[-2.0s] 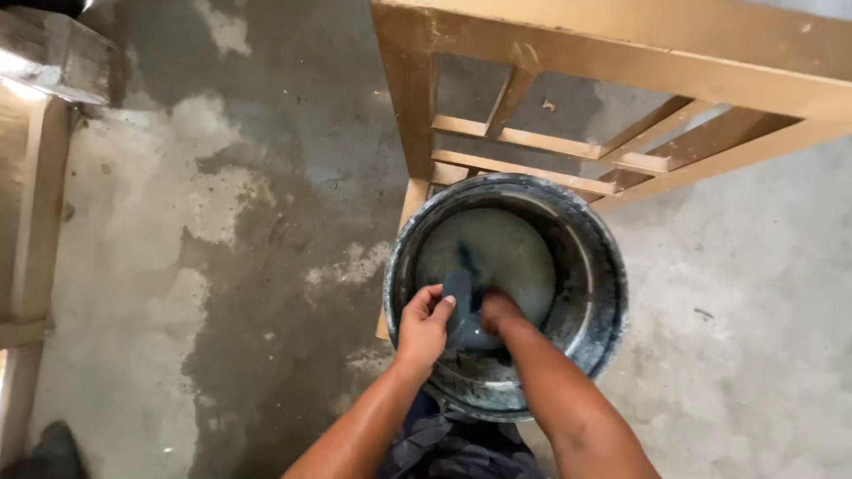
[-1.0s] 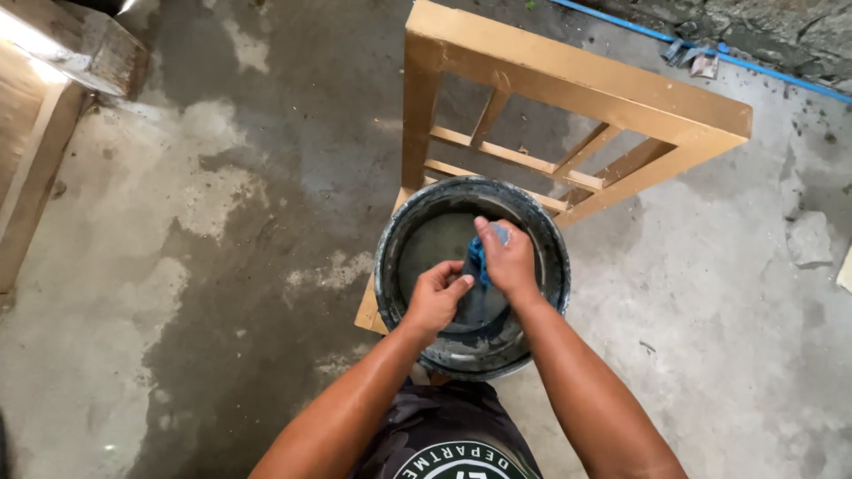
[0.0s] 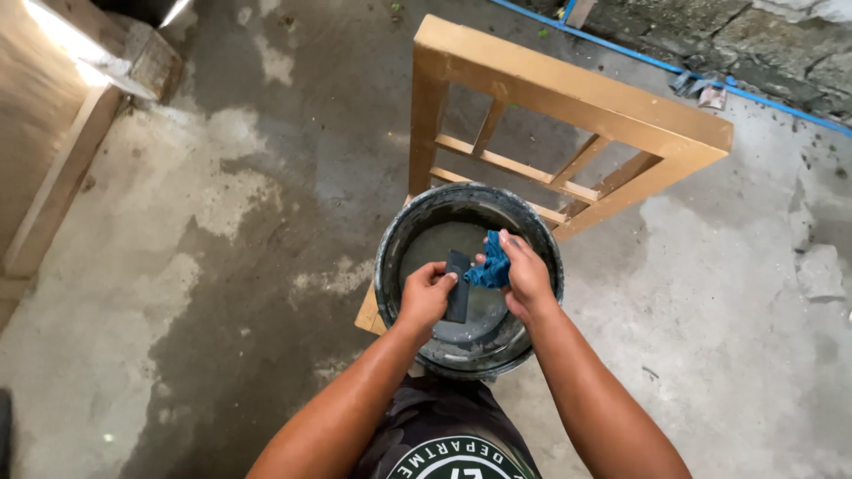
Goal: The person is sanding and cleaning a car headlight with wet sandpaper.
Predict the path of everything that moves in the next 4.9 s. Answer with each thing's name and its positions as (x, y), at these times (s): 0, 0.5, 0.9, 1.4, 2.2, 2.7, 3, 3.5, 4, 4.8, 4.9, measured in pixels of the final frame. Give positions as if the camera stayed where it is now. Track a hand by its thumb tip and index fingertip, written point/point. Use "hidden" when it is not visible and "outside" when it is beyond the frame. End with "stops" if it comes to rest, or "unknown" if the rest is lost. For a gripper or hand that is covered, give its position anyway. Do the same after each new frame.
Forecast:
dark folded sandpaper: (457, 286) (466, 301) (376, 449) outside outside outside outside outside outside outside outside
blue cloth: (491, 263) (495, 296) (412, 464) outside outside outside outside outside outside hidden hidden
left hand: (455, 276)/(456, 269) (468, 290)/(473, 283) (402, 433)/(408, 439) outside outside outside outside outside outside outside outside
right hand: (503, 234)/(491, 239) (492, 300)/(514, 266) (407, 460)/(446, 469) outside outside outside outside outside outside outside outside

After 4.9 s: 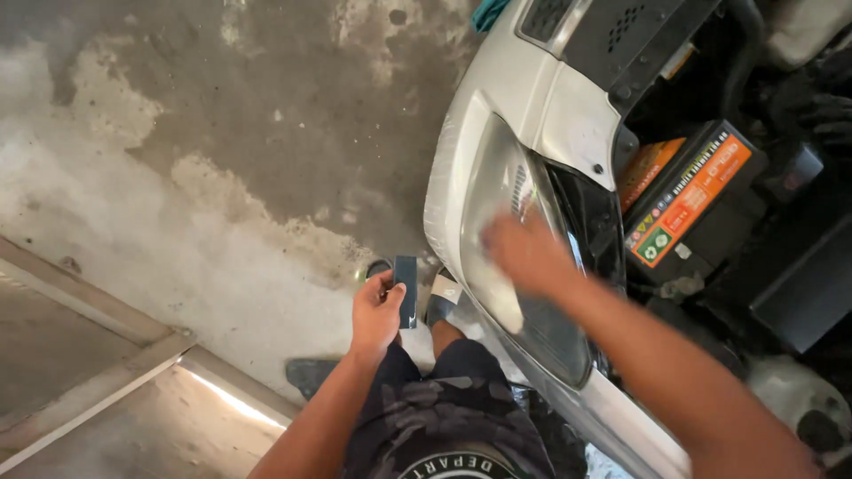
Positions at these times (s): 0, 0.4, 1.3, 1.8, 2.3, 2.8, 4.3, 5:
dark folded sandpaper: (406, 290) (413, 281) (488, 252) (468, 246) (467, 253) (462, 257) (464, 264) (490, 308)
blue cloth: hidden hidden (533, 233) (533, 235) (534, 236) (528, 248) stops
left hand: (400, 285)/(398, 274) (407, 276)/(408, 262) (492, 267)/(488, 251) (472, 262)/(466, 250) (473, 264)/(467, 254) (471, 274)/(465, 264) (468, 277)/(459, 263) (504, 325)/(489, 311)
right hand: (504, 262)/(492, 246) (500, 340)/(488, 315) (527, 248)/(528, 216) (527, 248)/(528, 215) (529, 250)/(529, 219) (525, 261)/(522, 233) stops

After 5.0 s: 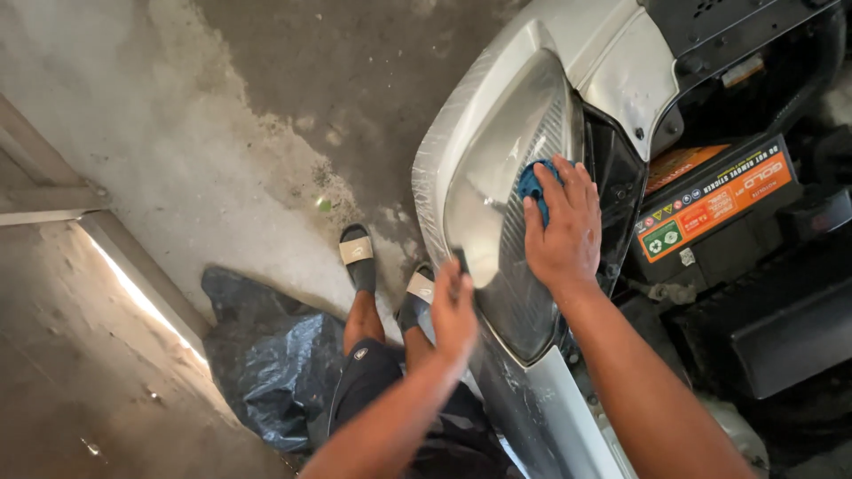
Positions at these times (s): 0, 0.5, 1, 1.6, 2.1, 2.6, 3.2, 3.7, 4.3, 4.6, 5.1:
dark folded sandpaper: (459, 261) (488, 291) (490, 268) (481, 199) (461, 217) (452, 213) (458, 248) (463, 268) (467, 268) (477, 285) (489, 287)
blue cloth: (537, 188) (539, 187) (538, 189) (537, 186) (536, 223) (534, 222) (533, 225) (532, 223) stops
left hand: (467, 283)/(456, 264) (490, 306)/(481, 285) (492, 292)/(489, 272) (477, 215)/(474, 199) (460, 234)/(457, 218) (452, 227)/(447, 213) (463, 260)/(457, 245) (470, 285)/(460, 269) (472, 283)/(464, 268) (485, 301)/(475, 284) (492, 307)/(483, 283)
right hand: (529, 202)/(539, 167) (530, 204)/(541, 170) (530, 205)/(538, 169) (529, 202)/(540, 169) (529, 239)/(536, 206) stops

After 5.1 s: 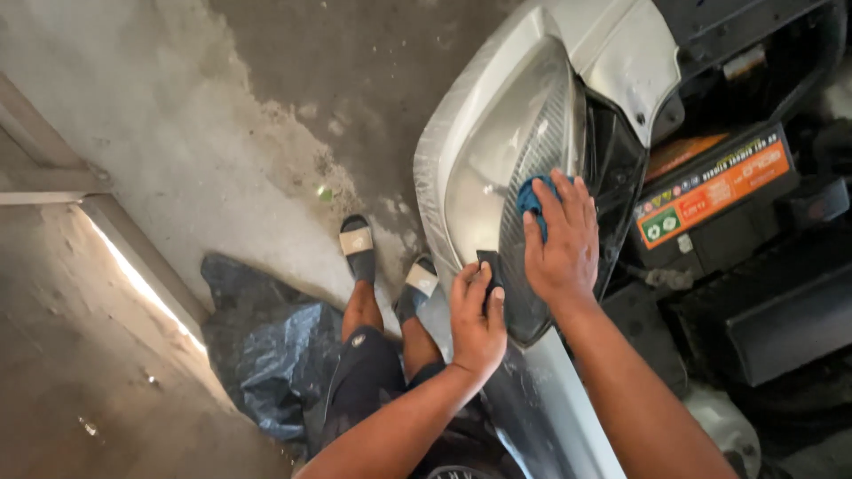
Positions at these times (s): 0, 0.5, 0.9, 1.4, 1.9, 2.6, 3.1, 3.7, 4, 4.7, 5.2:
dark folded sandpaper: (490, 269) (490, 253) (497, 255) (492, 243) (494, 239) (496, 150) (492, 143) (396, 274) (381, 248) (459, 222) (455, 198)
blue cloth: (535, 200) (536, 201) (537, 198) (537, 199) (537, 198) (539, 199) (534, 198) (474, 176) (482, 253) (504, 218) (504, 217)
left hand: (492, 288)/(484, 265) (495, 274)/(488, 249) (497, 276)/(494, 247) (493, 262)/(489, 230) (496, 268)/(496, 237) (492, 176)/(490, 152) (486, 171)/(488, 146) (393, 276)/(392, 259) (384, 250)/(380, 230) (461, 239)/(457, 218) (459, 206)/(463, 199)
right hand: (528, 216)/(538, 183) (529, 216)/(538, 182) (530, 214)/(539, 181) (529, 215)/(538, 181) (530, 214)/(539, 182) (532, 217)/(539, 184) (521, 218)/(537, 180) (437, 206)/(448, 199) (469, 299)/(467, 286) (508, 239)/(504, 204) (508, 238)/(507, 205)

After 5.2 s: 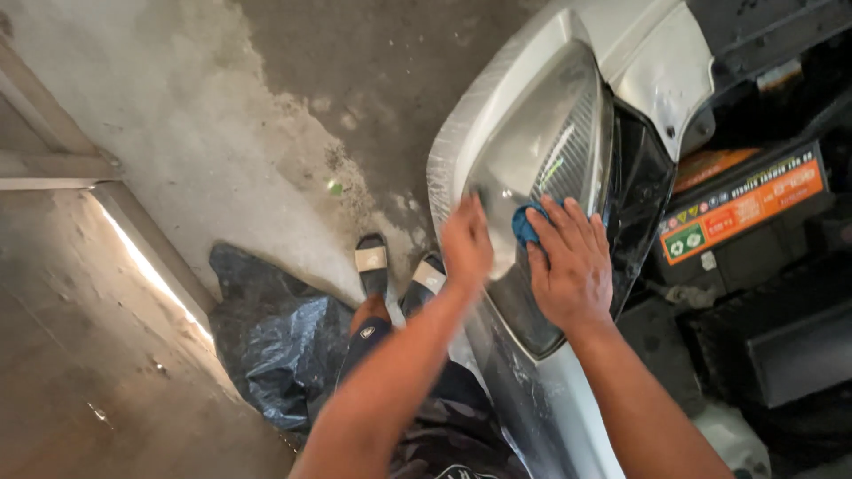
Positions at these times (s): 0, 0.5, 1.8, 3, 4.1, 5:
dark folded sandpaper: (475, 201) (476, 186) (471, 242) (476, 176) (478, 174) (525, 155)
blue cloth: (528, 225) (531, 221) (530, 223) (531, 223) (532, 221) (545, 218)
left hand: (479, 209)/(482, 201) (476, 201)/(476, 183) (475, 258)/(470, 237) (471, 194)/(469, 172) (473, 192)/(474, 171) (514, 187)/(521, 162)
right hand: (532, 247)/(532, 214) (533, 243)/(533, 208) (532, 239)/(534, 205) (532, 244)/(533, 210) (533, 245)/(533, 210) (547, 239)/(551, 205)

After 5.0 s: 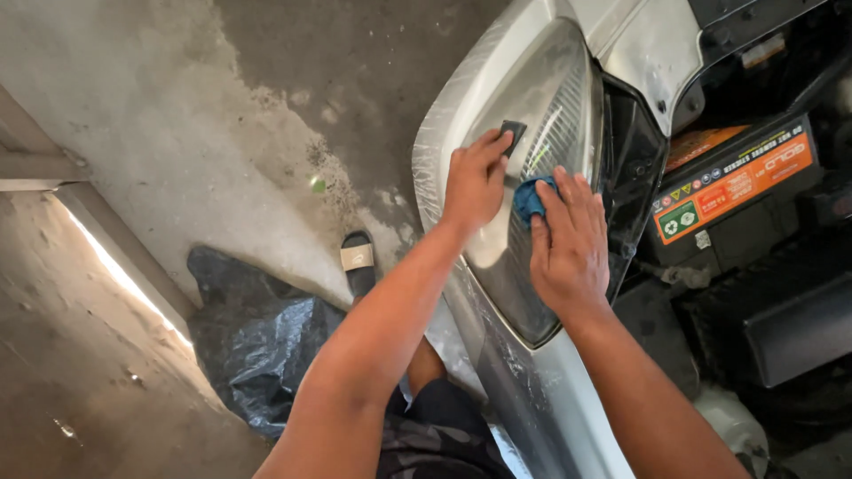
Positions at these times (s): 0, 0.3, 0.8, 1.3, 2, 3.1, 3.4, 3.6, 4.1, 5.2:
dark folded sandpaper: (511, 137) (501, 250) (506, 268) (498, 275) (473, 188) (491, 275) (456, 211) (484, 272) (456, 297) (418, 232)
blue cloth: (534, 200) (544, 197) (549, 196) (546, 201) (544, 198) (546, 195) (542, 198) (542, 199) (503, 150) hidden
left hand: (501, 172)/(507, 145) (501, 280)/(506, 251) (504, 299)/(508, 274) (505, 302)/(499, 276) (476, 214)/(472, 191) (503, 300)/(492, 272) (461, 231)/(453, 213) (494, 293)/(483, 268) (458, 290)/(456, 275) (414, 231)/(423, 210)
right hand: (537, 222)/(540, 186) (553, 212)/(560, 180) (560, 212)/(566, 182) (555, 217)/(563, 185) (550, 214)/(555, 182) (549, 213)/(556, 181) (546, 217)/(552, 186) (547, 216)/(553, 180) (490, 174)/(492, 134) (504, 327)/(482, 290)

